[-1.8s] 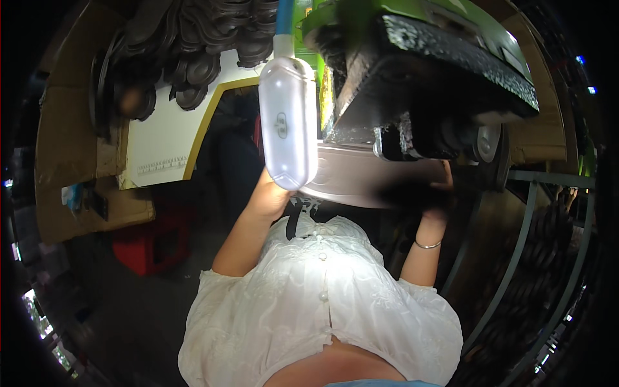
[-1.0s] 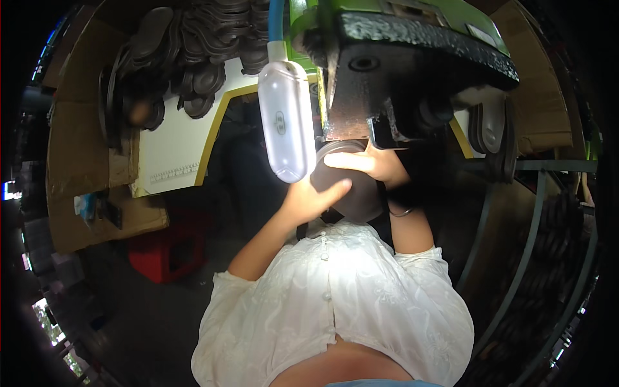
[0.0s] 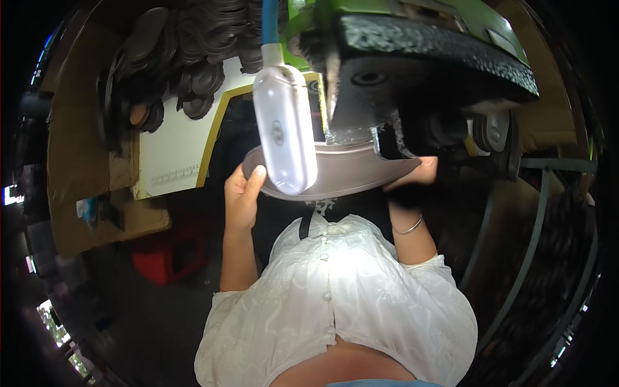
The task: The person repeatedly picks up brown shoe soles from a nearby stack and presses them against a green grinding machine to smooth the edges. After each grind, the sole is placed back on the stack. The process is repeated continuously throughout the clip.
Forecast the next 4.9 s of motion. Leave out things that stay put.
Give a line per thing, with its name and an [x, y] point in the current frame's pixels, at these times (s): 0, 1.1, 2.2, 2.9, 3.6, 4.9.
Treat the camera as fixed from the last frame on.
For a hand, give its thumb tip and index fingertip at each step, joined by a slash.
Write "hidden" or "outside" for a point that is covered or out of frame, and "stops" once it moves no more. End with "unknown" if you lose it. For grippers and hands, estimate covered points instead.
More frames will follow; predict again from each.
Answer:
dark brown shoe sole: [334, 171] [492, 102] hidden hidden hidden hidden
dark brown shoe sole: [206, 78] [206, 78] [215, 108] [364, 182] [357, 173] [386, 174]
left hand: [260, 168]/[263, 154] [315, 184]/[315, 173] [232, 121]/[216, 119] [371, 159]/[366, 145] [285, 178]/[286, 160] [330, 173]/[329, 158]
right hand: [421, 149]/[404, 122] [518, 156]/[527, 141] [435, 141]/[442, 128] [334, 227]/[331, 208] [436, 178]/[428, 145] [462, 144]/[455, 129]

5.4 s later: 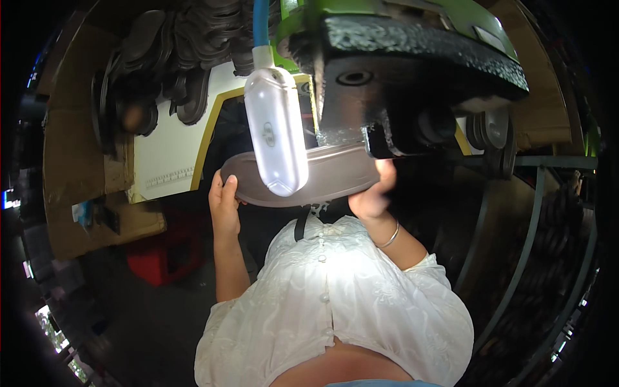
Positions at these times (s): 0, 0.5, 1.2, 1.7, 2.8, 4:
dark brown shoe sole: [308, 175] [344, 184] [362, 172] [346, 180] hidden hidden
dark brown shoe sole: [193, 94] [193, 94] [193, 94] [193, 94] [193, 94] [361, 180]
left hand: [232, 177]/[239, 168] [337, 224]/[338, 216] [345, 180]/[334, 169] [319, 162]/[310, 167] [355, 166]/[349, 149] [375, 171]/[366, 162]
right hand: [380, 155]/[364, 138] [326, 164]/[325, 134] [398, 164]/[396, 149] [393, 163]/[391, 138] [378, 103]/[420, 83] [338, 215]/[337, 199]

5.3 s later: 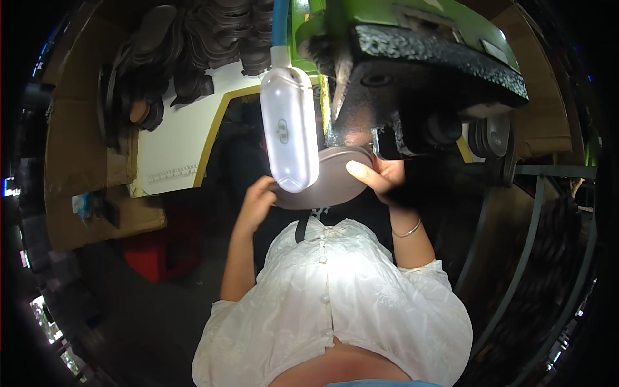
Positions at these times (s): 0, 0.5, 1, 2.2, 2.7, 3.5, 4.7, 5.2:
dark brown shoe sole: [327, 178] [362, 189] [369, 178] [479, 127] hidden hidden hidden hidden
dark brown shoe sole: [192, 84] [192, 84] [192, 84] [192, 84] [192, 84] [257, 173] [385, 177] [321, 175]
left hand: [272, 197]/[282, 183] [358, 161]/[355, 154] [315, 178]/[316, 166] [341, 204]/[340, 195] [251, 112]/[230, 96] [256, 216]/[235, 175] [335, 172]/[338, 161] [251, 167]/[254, 154]
right hand: [353, 169]/[354, 130] [365, 186]/[361, 144] [432, 170]/[429, 147] [500, 132]/[510, 123] [424, 82]/[422, 74] [373, 159]/[375, 142] [439, 174]/[439, 155] [394, 165]/[384, 146]

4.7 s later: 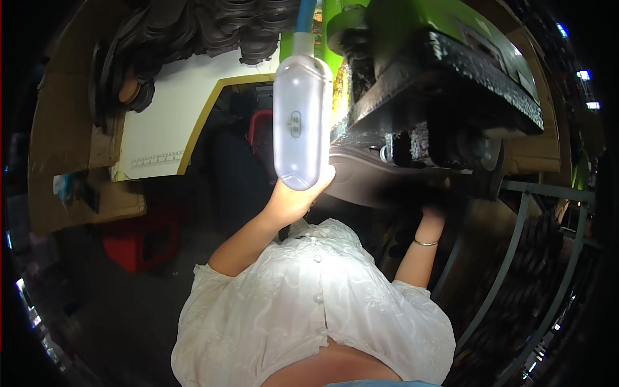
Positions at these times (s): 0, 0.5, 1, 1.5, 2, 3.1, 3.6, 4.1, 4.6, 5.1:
dark brown shoe sole: [375, 180] [313, 174] [346, 183] [366, 185] [327, 177] [496, 168] [505, 154] [516, 148] [527, 142] hidden
left hand: [326, 171]/[329, 160] [239, 159]/[244, 146] [344, 198]/[343, 184] [327, 168]/[326, 152] [263, 183]/[265, 167] [301, 193]/[302, 183] [306, 198]/[308, 187] [255, 146]/[256, 138] [252, 148]/[255, 149] [223, 121]/[217, 112]
right hand: [427, 182]/[429, 163] [386, 169]/[378, 150] [343, 161]/[345, 143] [401, 209]/[399, 188] [394, 158]/[392, 131] [503, 206]/[504, 199] [495, 175]/[498, 190] [490, 143]/[504, 168] [507, 161]/[520, 161] [469, 99]/[484, 94]

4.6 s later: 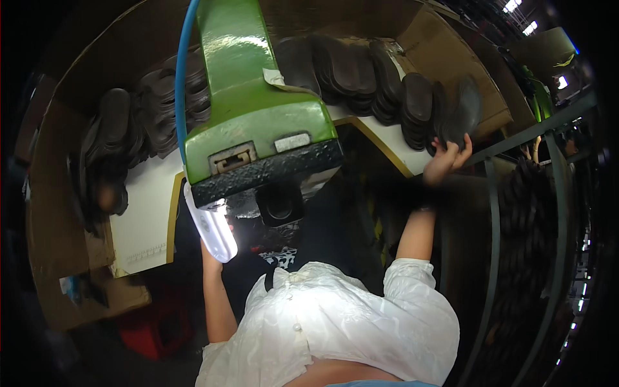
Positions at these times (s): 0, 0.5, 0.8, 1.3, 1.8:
tan shoe sole: [106, 196] [106, 196] [106, 196] [104, 191] [125, 236]
left hand: [222, 225]/[225, 224] [190, 209]/[183, 202] [117, 175]/[122, 183] [99, 199]/[112, 201] [142, 267]/[132, 283]
right hand: [451, 143]/[465, 134] [394, 104]/[408, 91] [387, 142]/[395, 128] [403, 162]/[405, 153] [359, 166]/[360, 156]

